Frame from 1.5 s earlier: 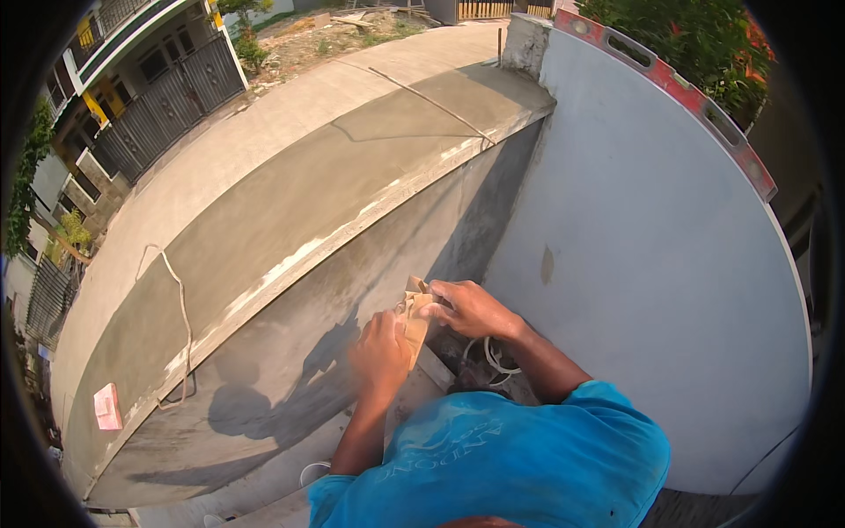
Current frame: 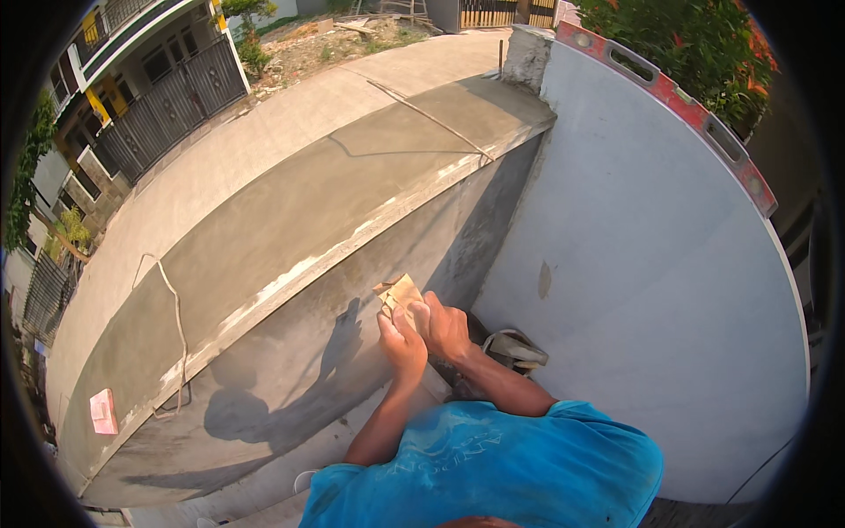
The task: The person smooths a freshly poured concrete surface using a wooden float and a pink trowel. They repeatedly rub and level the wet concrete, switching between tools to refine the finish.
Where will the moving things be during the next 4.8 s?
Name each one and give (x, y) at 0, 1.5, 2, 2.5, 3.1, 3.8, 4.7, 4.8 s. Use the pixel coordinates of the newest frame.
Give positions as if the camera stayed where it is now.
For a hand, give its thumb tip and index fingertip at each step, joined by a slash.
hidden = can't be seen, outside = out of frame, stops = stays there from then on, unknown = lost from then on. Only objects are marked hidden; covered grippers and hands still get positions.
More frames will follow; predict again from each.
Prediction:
hand float wrapped in brown paper: (404, 301) (410, 302) (473, 270) (506, 99) (469, 104) (487, 90) (423, 130) (463, 124)
left hand: (400, 309)/(399, 312) (419, 320)/(410, 310) (466, 277)/(463, 270) (424, 331)/(419, 328) (390, 443)/(392, 441) (387, 444)/(389, 443) stops
right hand: (415, 313)/(418, 308) (426, 304)/(431, 312) (481, 293)/(480, 278) (521, 86)/(507, 71) (478, 99)/(457, 95) (491, 92)/(475, 91) (444, 123)/(420, 123) (476, 123)/(451, 121)

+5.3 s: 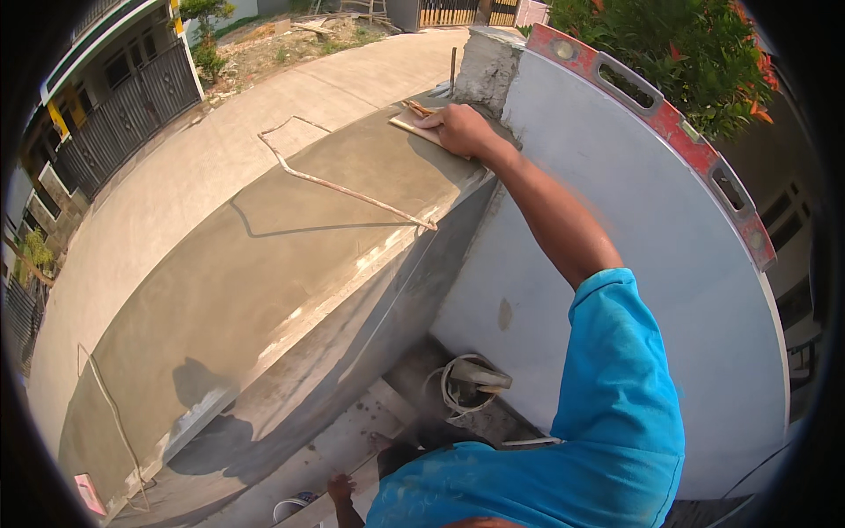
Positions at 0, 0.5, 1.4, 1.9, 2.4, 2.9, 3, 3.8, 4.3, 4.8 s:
hand float wrapped in brown paper: (422, 125) (369, 151) (346, 175) (407, 121) (377, 126) (426, 135) (398, 155) (464, 144) (445, 125) (394, 129)
left hand: (340, 474)/(343, 473) (343, 468)/(344, 466) (342, 467)/(345, 465) (341, 467)/(345, 466) (346, 457)/(347, 455) (340, 463)/(342, 462) (346, 468)/(350, 467) (337, 475)/(342, 473) (336, 475)/(346, 475) (339, 477)/(350, 476)
right hand: (436, 133)/(414, 129) (398, 151)/(373, 150) (369, 173)/(337, 171) (422, 128)/(395, 122) (396, 132)/(371, 126) (444, 146)/(417, 136) (425, 158)/(397, 147) (492, 154)/(464, 145) (463, 134)/(441, 126) (420, 133)/(398, 128)

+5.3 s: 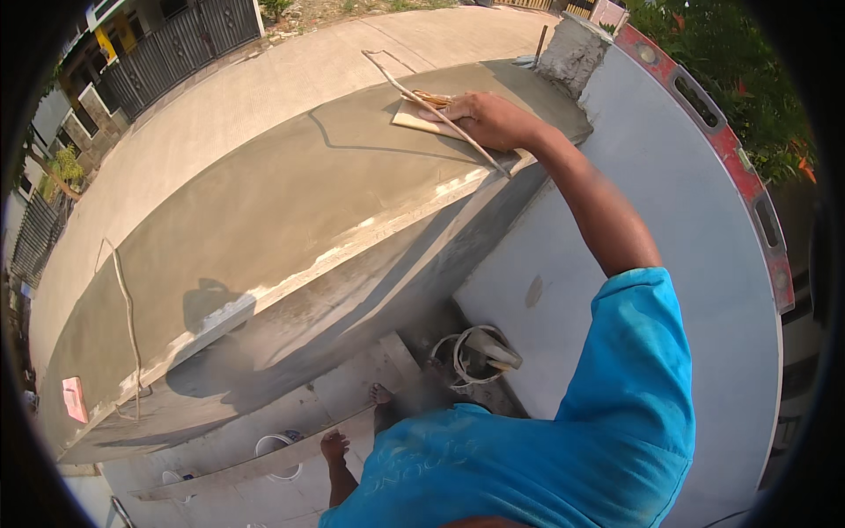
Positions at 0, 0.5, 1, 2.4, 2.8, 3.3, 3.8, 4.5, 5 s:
hand float wrapped in brown paper: (430, 115) (463, 90) (464, 110) (440, 116) (499, 93) (427, 83) (481, 103) (486, 95) (446, 119)
left hand: (334, 431)/(338, 431) (333, 426)/(339, 425) (337, 431)/(340, 431) (326, 423)/(337, 422) (328, 413)/(339, 414) (332, 423)/(341, 425) (338, 425)/(347, 426) (343, 419)/(353, 422) (330, 415)/(340, 415)
right hand: (455, 117)/(420, 116) (460, 96)/(432, 89) (473, 113)/(456, 107) (459, 121)/(436, 113) (520, 100)/(503, 90) (461, 92)/(438, 81) (511, 111)/(483, 99) (513, 107)/(489, 92) (481, 129)/(446, 119)

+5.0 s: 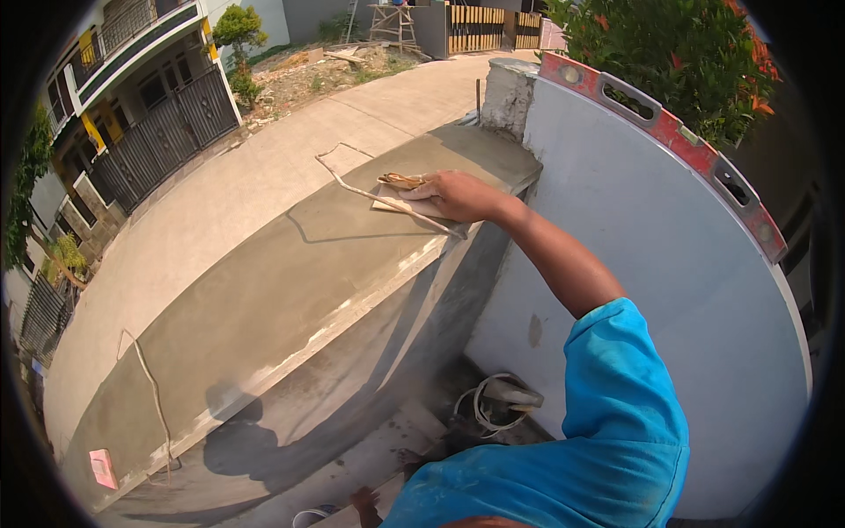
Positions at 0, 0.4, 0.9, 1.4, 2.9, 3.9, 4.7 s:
hand float wrapped in brown paper: (404, 197) (451, 155) (482, 166) (495, 151) (387, 179) (442, 209) (457, 152)
left hand: (360, 483)/(371, 482) (365, 483)/(374, 483) (361, 485)/(370, 482) (376, 494)/(381, 493) (376, 493)/(379, 492) (376, 505)/(381, 505) (368, 494)/(373, 494)
right hand: (437, 197)/(404, 196) (474, 160)/(449, 153) (500, 167)/(477, 161) (507, 157)/(489, 150) (403, 179)/(381, 177) (462, 204)/(432, 209) (475, 152)/(447, 150)

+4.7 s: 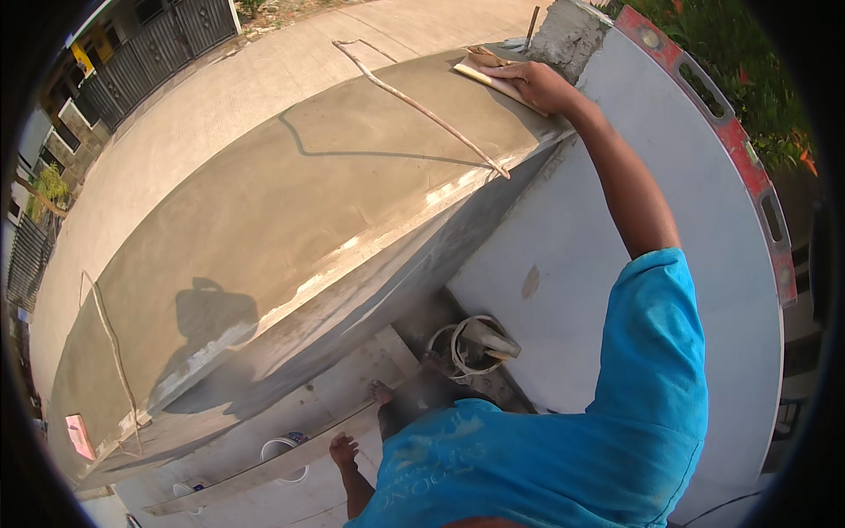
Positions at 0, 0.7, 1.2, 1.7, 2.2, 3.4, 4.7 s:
hand float wrapped in brown paper: (492, 75) (441, 114) (521, 142) (413, 419) (206, 348) (222, 162) (454, 100)
bent metal rod clamp: (422, 110) (422, 110) (422, 110) (422, 110) (418, 99) (550, 72) (550, 72)
left hand: (338, 434)/(343, 433) (316, 413)/(320, 411) (340, 384)/(345, 376) (407, 424)/(384, 393) (198, 398)/(176, 385) (211, 158)/(180, 134) (421, 82)/(400, 75)
right hand: (513, 80)/(481, 71) (474, 117)/(436, 118) (542, 149)/(514, 134) (437, 394)/(441, 393) (477, 157)/(452, 138) (629, 217)/(627, 209) (507, 332)/(503, 330)

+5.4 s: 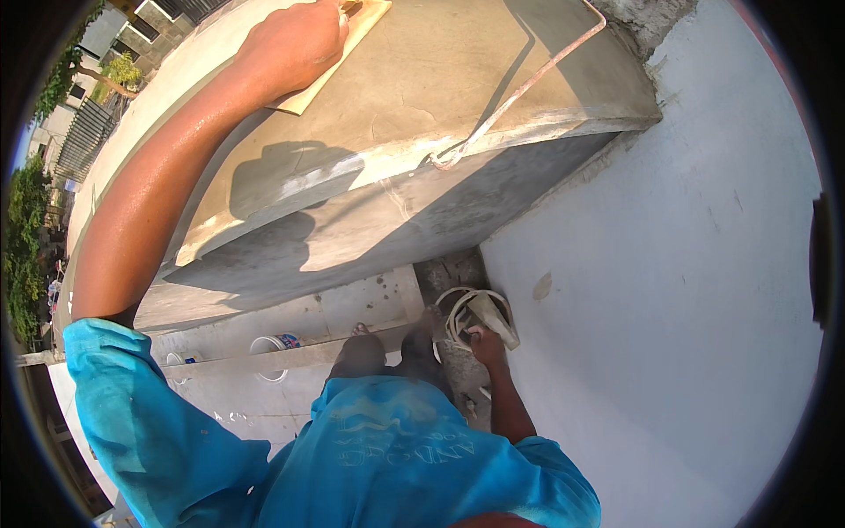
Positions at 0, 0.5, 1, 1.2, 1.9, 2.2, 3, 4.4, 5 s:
hand float wrapped in brown paper: (337, 55) (301, 68) (369, 45) (364, 119) (350, 35) (237, 74) (153, 163) (182, 149) (214, 100)
left hand: (354, 25)/(345, 12) (325, 35)/(323, 36) (353, 35)/(353, 33) (346, 78)/(351, 50) (319, 29)/(308, 32) (245, 50)/(249, 41) (153, 142)/(146, 139) (172, 153)/(176, 143) (196, 110)/(191, 96)
right hand: (473, 334)/(469, 331) (469, 339)/(464, 337) (457, 326)/(452, 324) (456, 329)/(451, 327) (461, 330)/(456, 330) (463, 331)/(460, 328) (468, 330)/(465, 330) (430, 331)/(430, 330) (430, 340)/(427, 338)

